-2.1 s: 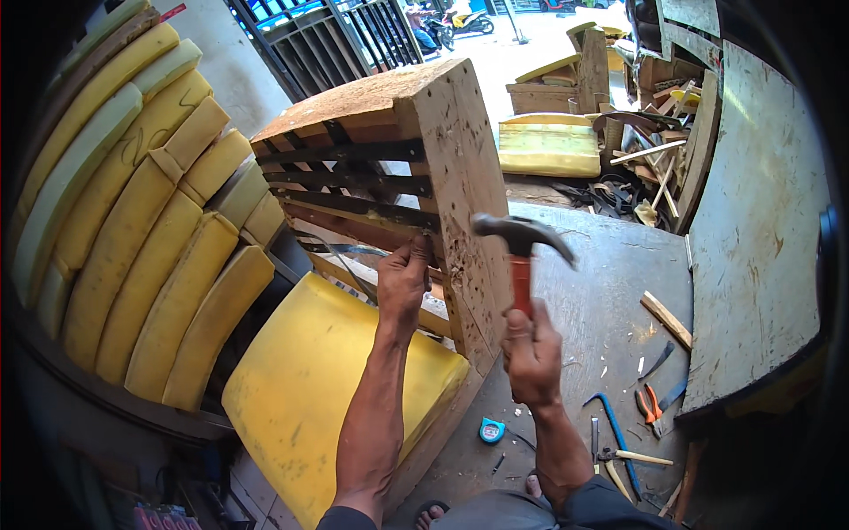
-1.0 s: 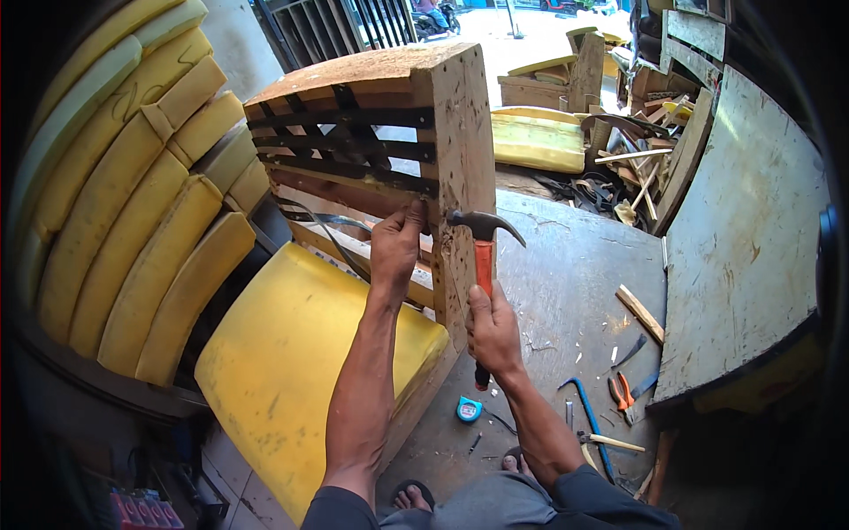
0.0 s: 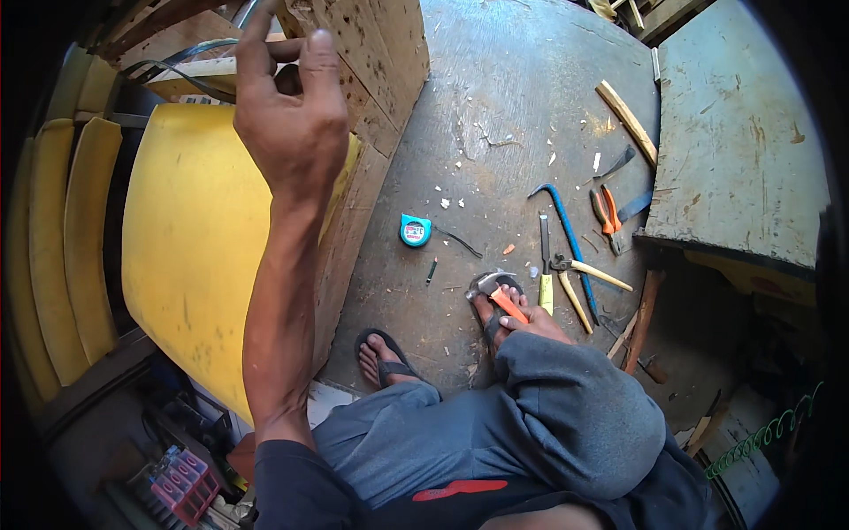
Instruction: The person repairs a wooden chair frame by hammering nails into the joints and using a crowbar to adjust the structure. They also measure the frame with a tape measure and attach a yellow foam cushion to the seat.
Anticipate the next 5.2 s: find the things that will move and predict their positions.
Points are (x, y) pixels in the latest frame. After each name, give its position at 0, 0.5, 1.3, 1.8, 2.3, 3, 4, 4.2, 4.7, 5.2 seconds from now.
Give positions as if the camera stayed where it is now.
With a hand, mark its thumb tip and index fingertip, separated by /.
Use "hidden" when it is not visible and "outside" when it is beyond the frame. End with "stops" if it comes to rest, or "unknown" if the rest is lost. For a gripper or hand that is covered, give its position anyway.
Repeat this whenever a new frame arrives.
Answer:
claw hammer with orange handle: (504, 301) (509, 296) (507, 291) (478, 267) (539, 65) outside outside outside outside outside
left hand: (320, 34)/(302, 11) (449, 297)/(447, 291) outside outside outside outside unknown
right hand: (505, 324)/(504, 313) (509, 317)/(507, 316) (499, 310)/(502, 313) (473, 288)/(476, 280) (418, 109)/(416, 120) (396, 42)/outside (328, 54)/(338, 28) (300, 46)/(325, 16) (299, 51)/(321, 23) (298, 42)/(324, 13)

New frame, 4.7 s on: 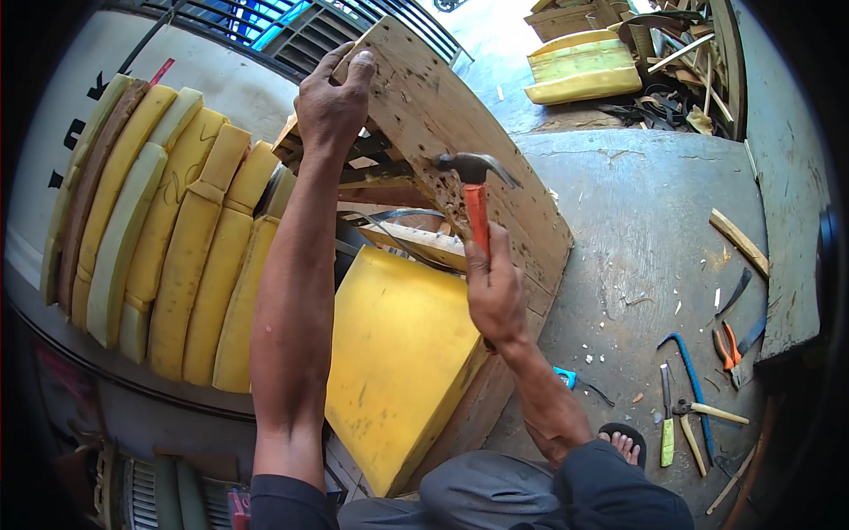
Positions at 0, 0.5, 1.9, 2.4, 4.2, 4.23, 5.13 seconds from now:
claw hammer with orange handle: (476, 212) (514, 219) (653, 388) (653, 388) (690, 248) (689, 249) outside
blue crowbar: (695, 387) (695, 387) (698, 358) (680, 283) (561, 304) (563, 302) (569, 297)
left hand: (371, 56)/(357, 47) (363, 48)/(347, 40) (423, 237)/(379, 227) (502, 290)/(466, 274) (591, 292)/(603, 290) (588, 293)/(602, 291) (583, 278)/(599, 277)
right hand: (472, 247)/(484, 226) (471, 243)/(484, 221) (701, 383)/(709, 371) (688, 313)/(691, 277) (705, 278)/(693, 215) (698, 278)/(686, 213) (618, 127)/(593, 107)

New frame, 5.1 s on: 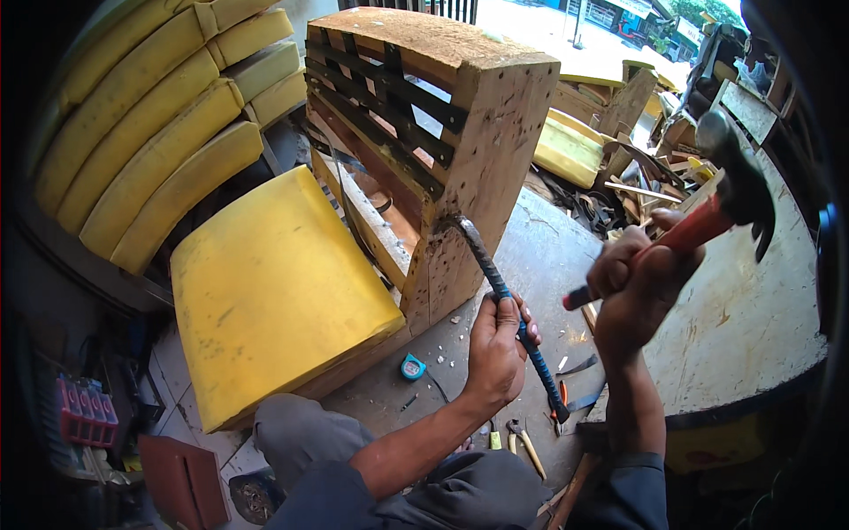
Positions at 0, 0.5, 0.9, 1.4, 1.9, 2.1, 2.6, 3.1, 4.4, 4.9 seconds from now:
claw hammer with orange handle: (690, 228) (559, 211) (673, 176) (595, 260) (538, 456) stops
blue crowbar: (508, 305) (510, 307) (513, 302) (515, 303) (525, 316) (529, 320) (545, 293) (582, 259) (514, 361) (501, 363)
left hand: (505, 296)/(516, 301) (506, 290)/(518, 294) (508, 290)/(521, 296) (505, 287)/(519, 294) (496, 272)/(479, 292) (498, 41)/(490, 65) (505, 42)/(514, 43) (519, 62)/(529, 54) (443, 235)/(465, 235) (424, 228)/(453, 222)
right hand: (618, 243)/(606, 222) (579, 242)/(579, 231) (601, 211)/(591, 208) (595, 290)/(597, 290) (553, 428)/(561, 409) (613, 417)/(595, 388) (651, 421)/(608, 428) (793, 329)/(751, 372) (584, 388)/(578, 395) (490, 429)/(505, 420)

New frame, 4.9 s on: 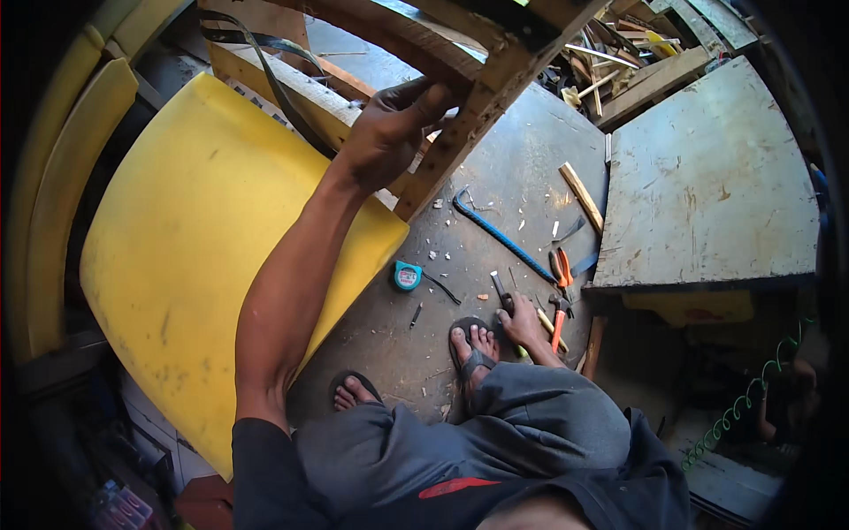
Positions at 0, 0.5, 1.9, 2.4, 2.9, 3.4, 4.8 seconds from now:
claw hammer with orange handle: (558, 325) (559, 321) (412, 160) (431, 166) (449, 168) (535, 318) (595, 364)
left hand: (438, 87)/(463, 78) (379, 52)/(427, 47) (387, 6)/(430, 6) outside/(425, 2) (387, 0)/outside (499, 70)/(496, 53) (436, 59)/(444, 65)
right hand: (499, 311)/(510, 297) (557, 335)/(572, 332) (501, 225)/(503, 182) (518, 225)/(517, 180) (528, 235)/(531, 191) (539, 331)/(543, 321) (418, 296)/(414, 259)

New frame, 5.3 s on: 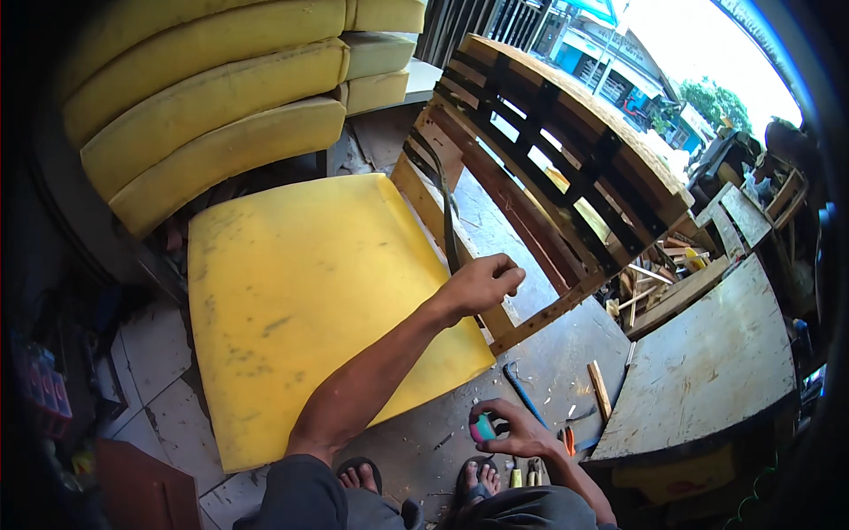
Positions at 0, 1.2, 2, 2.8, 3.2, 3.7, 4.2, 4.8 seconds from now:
turquoise tape measure: (483, 428) (410, 149) (421, 145) (423, 147) (428, 147) (416, 148) (469, 190) (516, 309)
left hand: (523, 272)/(518, 281) (418, 128)/(414, 140) (429, 126)/(421, 136) (429, 125)/(422, 138) (429, 125)/(421, 137) (427, 122)/(420, 137) (491, 169)/(483, 192) (546, 300)/(529, 311)
right hand: (479, 439)/(477, 407) (483, 32)/(488, 30) (497, 42)/(514, 42) (491, 31)/(502, 31) (487, 30)/(498, 26) (476, 28)/(481, 28) (611, 52)/(610, 52) (685, 193)/(682, 175)

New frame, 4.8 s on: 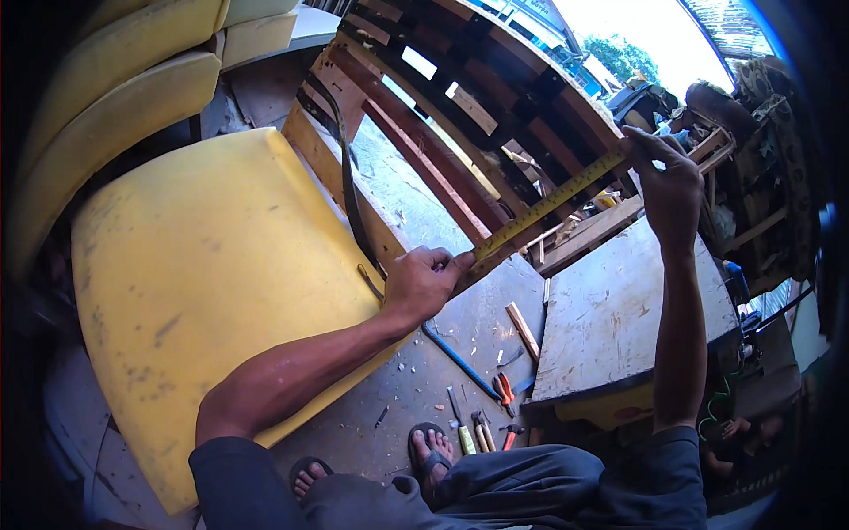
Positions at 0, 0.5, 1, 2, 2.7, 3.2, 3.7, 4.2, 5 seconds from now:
turquoise tape measure: (438, 272) (437, 278) (436, 277) (443, 408) (117, 460) (322, 477) (119, 345) (190, 463) (404, 360)
wooden chair frame with yellow foam seat: (342, 238) (342, 238) (342, 238) (342, 238) (323, 236) (351, 198) (354, 190) (378, 218) (458, 246)
left hand: (471, 257)/(449, 270) (477, 262)/(455, 274) (476, 261)/(453, 276) (458, 410)/(443, 408) (90, 410)/(96, 415) (308, 440)/(312, 451) (121, 288)/(118, 312) (173, 411)/(187, 425) (409, 331)/(403, 326)
right hand: (632, 146)/(628, 127) (635, 148)/(632, 127) (635, 150)/(633, 129) (448, 437)/(457, 427) (433, 308)/(490, 260) (438, 247)/(460, 219) (440, 290)/(439, 275) (479, 301)/(470, 292) (479, 359)/(446, 353)

